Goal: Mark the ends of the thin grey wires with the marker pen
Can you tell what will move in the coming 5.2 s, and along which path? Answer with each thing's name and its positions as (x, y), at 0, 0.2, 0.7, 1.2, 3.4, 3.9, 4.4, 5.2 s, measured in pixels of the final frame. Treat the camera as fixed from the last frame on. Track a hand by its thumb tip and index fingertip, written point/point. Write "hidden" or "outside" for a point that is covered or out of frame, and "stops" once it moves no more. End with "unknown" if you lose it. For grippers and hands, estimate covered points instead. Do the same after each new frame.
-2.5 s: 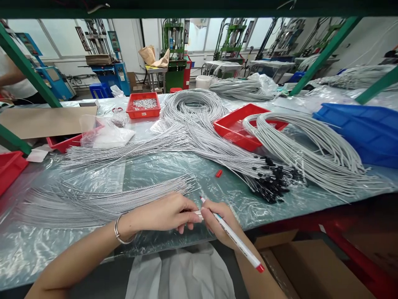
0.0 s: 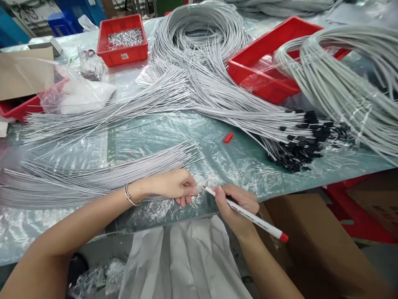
white marker pen with red end: (246, 213) (243, 214) (242, 216) (245, 217) hidden hidden hidden (211, 207)
small bunch of thin grey wires: (115, 188) (116, 187) (116, 189) (115, 190) (100, 154) (109, 104) hidden hidden
small bunch of thin grey wires: hidden hidden hidden hidden hidden hidden (111, 173) (103, 179)
left hand: (204, 194)/(190, 201) (204, 193)/(190, 202) (204, 194)/(190, 202) (203, 195)/(190, 202) (97, 158)/(112, 159) (124, 101)/(121, 95) (134, 168)/(130, 164) (125, 172)/(130, 183)
right hand: (218, 188)/(217, 202) (215, 188)/(215, 202) (214, 189)/(216, 205) (215, 191)/(221, 210) unknown

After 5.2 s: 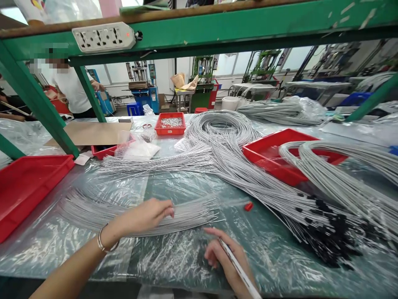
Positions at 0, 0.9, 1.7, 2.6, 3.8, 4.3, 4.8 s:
white marker pen with red end: (238, 267) outside (259, 287) (258, 290) hidden hidden (243, 263)
small bunch of thin grey wires: (155, 209) (147, 248) (149, 246) (144, 237) hidden hidden (133, 253)
left hand: (173, 208)/(170, 219) (217, 260)/(206, 273) (213, 265)/(210, 269) (216, 242)/(206, 262) unknown
right hand: (212, 241)/(204, 233) (248, 253)/(235, 219) (221, 242)/(226, 268) (236, 252)/(235, 226) unknown

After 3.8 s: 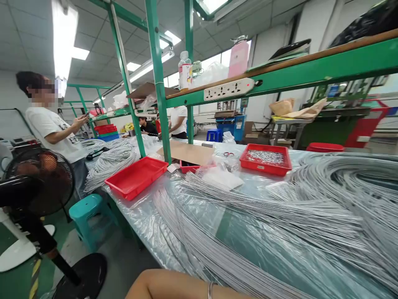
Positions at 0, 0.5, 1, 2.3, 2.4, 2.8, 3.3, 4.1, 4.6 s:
small bunch of thin grey wires: hidden hidden (211, 269) (228, 274) (227, 274) (229, 275) (234, 276) (239, 272) (229, 265)

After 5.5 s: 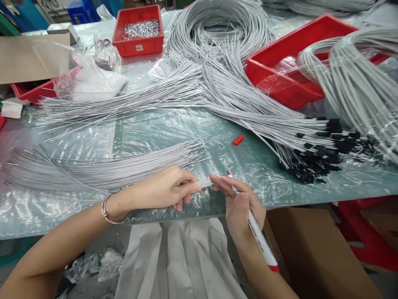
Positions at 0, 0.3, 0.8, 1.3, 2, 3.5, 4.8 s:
white marker pen with red end: (255, 226) (244, 234) (237, 243) (299, 237) (250, 221) (253, 222) (249, 219)
small bunch of thin grey wires: (115, 191) (110, 191) (111, 200) (111, 196) (118, 190) (116, 193) (114, 193)
left hand: (206, 188)/(191, 203) (214, 188)/(196, 206) (218, 195)/(202, 212) (213, 192)/(194, 203) (208, 193)/(192, 203) (205, 194)/(192, 205) (207, 197)/(190, 204)
right hand: (239, 191)/(222, 177) (222, 192)/(217, 170) (215, 197)/(227, 175) (280, 204)/(253, 176) (222, 192)/(223, 207) (222, 195)/(224, 211) (222, 192)/(226, 211)

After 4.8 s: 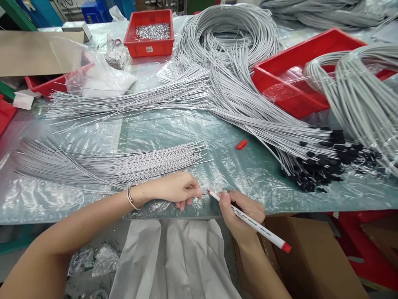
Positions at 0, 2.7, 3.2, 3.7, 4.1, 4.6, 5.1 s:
white marker pen with red end: (249, 221) hidden hidden hidden (244, 205) (226, 201) (336, 238)
small bunch of thin grey wires: (118, 186) (133, 174) (122, 76) hidden hidden hidden hidden
small bunch of thin grey wires: hidden hidden hidden hidden (109, 156) (102, 171) (124, 196)
left hand: (208, 197)/(192, 202) (110, 173)/(128, 179) (126, 81)/(127, 77) (140, 125)/(137, 129) (147, 153)/(141, 157) (156, 173)/(148, 182) (192, 200)/(175, 210)

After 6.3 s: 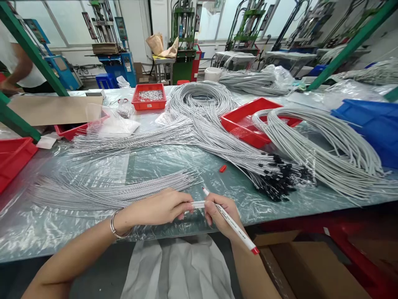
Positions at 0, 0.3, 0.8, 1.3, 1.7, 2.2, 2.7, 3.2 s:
white marker pen with red end: (231, 221) (230, 223) (226, 224) (224, 224) (222, 219) (228, 222) (219, 222) (225, 218)
small bunch of thin grey wires: (131, 208) (130, 210) (126, 210) (127, 209) (129, 207) (129, 197) (132, 196) (133, 196)
left hand: (196, 207)/(184, 219) (197, 206)/(194, 214) (194, 208)/(189, 215) (195, 212)/(189, 220) (199, 210)/(189, 220) (195, 197)/(183, 210) (202, 191)/(191, 206) (204, 199)/(194, 212)
right hand: (203, 202)/(208, 218) (201, 202)/(210, 220) (201, 204)/(211, 222) (198, 203)/(208, 220) (198, 199)/(206, 215) (210, 195)/(203, 181) (206, 196)/(211, 174) (202, 198)/(200, 197)

